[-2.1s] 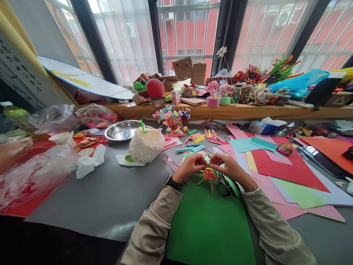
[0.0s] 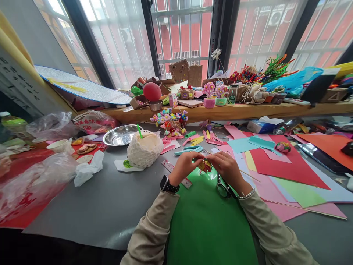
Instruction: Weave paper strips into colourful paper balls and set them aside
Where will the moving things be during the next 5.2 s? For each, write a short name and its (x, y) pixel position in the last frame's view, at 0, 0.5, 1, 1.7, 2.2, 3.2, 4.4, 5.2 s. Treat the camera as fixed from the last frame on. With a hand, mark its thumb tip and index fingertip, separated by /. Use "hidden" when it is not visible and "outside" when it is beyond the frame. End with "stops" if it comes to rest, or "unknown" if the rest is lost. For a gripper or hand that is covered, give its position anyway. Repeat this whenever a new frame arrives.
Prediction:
multicoloured woven paper ball: (205, 166) (204, 166) (205, 166) (208, 158) (208, 159) (202, 153) (206, 155) (206, 163)
left hand: (204, 160)/(206, 159) (202, 160)/(203, 159) (201, 159)/(202, 161) (209, 162)/(206, 153) (209, 162)/(206, 154) (200, 150)/(199, 145) (208, 163)/(205, 149) (208, 172)/(210, 159)
right hand: (210, 160)/(206, 158) (208, 161)/(204, 158) (208, 161)/(204, 159) (216, 154)/(213, 152) (214, 156)/(211, 155) (214, 156)/(208, 147) (213, 159)/(211, 158) (213, 167)/(212, 168)

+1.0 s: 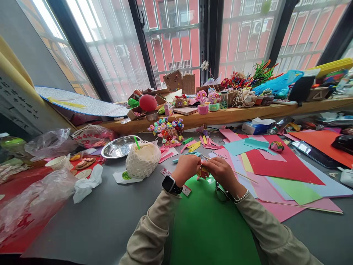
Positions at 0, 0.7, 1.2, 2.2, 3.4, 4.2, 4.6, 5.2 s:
multicoloured woven paper ball: (203, 172) (205, 163) (205, 164) (199, 159) (203, 160) (204, 168) (203, 161) (197, 160)
thin wooden skewer: (244, 176) (244, 176) (244, 176) (244, 176) (244, 176) hidden hidden (220, 162)
left hand: (199, 165)/(200, 167) (206, 167)/(203, 158) (206, 168)/(203, 160) (196, 156)/(196, 151) (205, 169)/(202, 154) (206, 178)/(207, 164) (204, 169)/(201, 152) (204, 166)/(199, 156)
right hand: (205, 167)/(201, 165) (212, 159)/(209, 157) (211, 161)/(208, 160) (211, 161)/(204, 153) (210, 164)/(209, 163) (211, 172)/(211, 172) (210, 164)/(210, 165) (217, 161)/(216, 160)

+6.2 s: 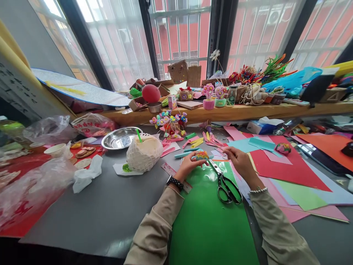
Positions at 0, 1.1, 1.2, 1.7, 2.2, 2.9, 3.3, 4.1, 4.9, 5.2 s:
multicoloured woven paper ball: (200, 156) (204, 162) (204, 162) (204, 161) (204, 161) (210, 155) (208, 155) (207, 156) (209, 159) (208, 160)
thin wooden skewer: (229, 150) (214, 168) (214, 168) (213, 165) (212, 165) (215, 160) (214, 162) stops
left hand: (207, 161)/(204, 155) (210, 171)/(210, 161) (210, 171)/(210, 160) (210, 168)/(211, 164) (209, 170)/(210, 162) (210, 162)/(211, 162) (212, 164)/(207, 164) (209, 165)/(205, 148) (210, 166)/(206, 155) (211, 169)/(208, 152)
right hand: (225, 151)/(224, 153) (211, 168)/(211, 168) (211, 167)/(210, 168) (212, 164)/(210, 166) (211, 164)/(209, 166) (214, 158)/(213, 159) (212, 159)/(211, 160) (212, 161)/(210, 161) (211, 165)/(211, 153) (212, 165)/(210, 154)

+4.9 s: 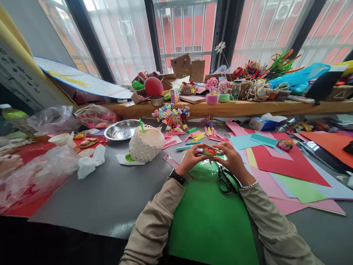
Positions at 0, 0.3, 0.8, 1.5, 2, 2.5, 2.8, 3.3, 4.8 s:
multicoloured woven paper ball: (210, 152) (209, 153) (209, 154) (209, 154) (204, 151) (202, 151) (205, 147) (208, 153) (210, 155)
left hand: (210, 158)/(207, 147) (211, 160)/(209, 145) (210, 160)/(210, 148) (210, 160)/(210, 149) (210, 158)/(207, 145) (208, 153)/(204, 146) (193, 143)/(194, 138) (214, 161)/(213, 152) (211, 158)/(211, 155)
right hand: (212, 157)/(212, 145) (213, 157)/(211, 147) (211, 159)/(210, 148) (212, 157)/(209, 148) (215, 156)/(212, 148) (216, 155)/(212, 152) (218, 152)/(215, 151) (215, 152)/(213, 156) (213, 153)/(215, 160)

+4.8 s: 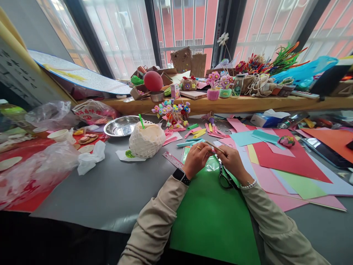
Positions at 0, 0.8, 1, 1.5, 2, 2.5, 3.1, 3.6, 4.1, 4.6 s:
multicoloured woven paper ball: (211, 151) (210, 162) (211, 165) (212, 167) (213, 168) (215, 170) (215, 168) (214, 167) (214, 168) (214, 165)
right hand: (214, 149)/(215, 156) (212, 153)/(216, 153) (213, 156)/(217, 157) (214, 156)/(215, 157) (215, 156)/(217, 157) (215, 157)/(216, 157) (215, 156)/(216, 156) stops

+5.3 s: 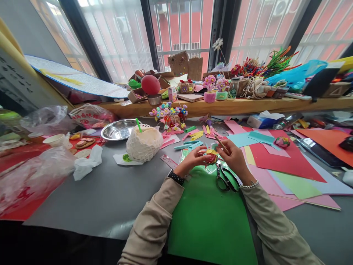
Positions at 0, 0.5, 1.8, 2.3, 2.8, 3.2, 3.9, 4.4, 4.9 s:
thin wooden skewer: (225, 149) (223, 148) (224, 146) (223, 147) (220, 149) (218, 150) (216, 150) (216, 153) (220, 146)
left hand: (212, 157)/(209, 149) (213, 160)/(209, 150) (210, 153)/(206, 147) (211, 156)/(208, 150) (213, 159)/(208, 152) (215, 162)/(209, 154) (215, 162)/(210, 154) (212, 158)/(207, 152) (212, 161)/(203, 139)
right hand: (217, 149)/(218, 147) (216, 152)/(214, 149) (215, 150)/(216, 146) (214, 151)/(217, 155) (215, 152)/(214, 147) (215, 154)/(213, 153) (215, 155)/(214, 155) (219, 156)/(207, 151) (215, 149)/(212, 147)

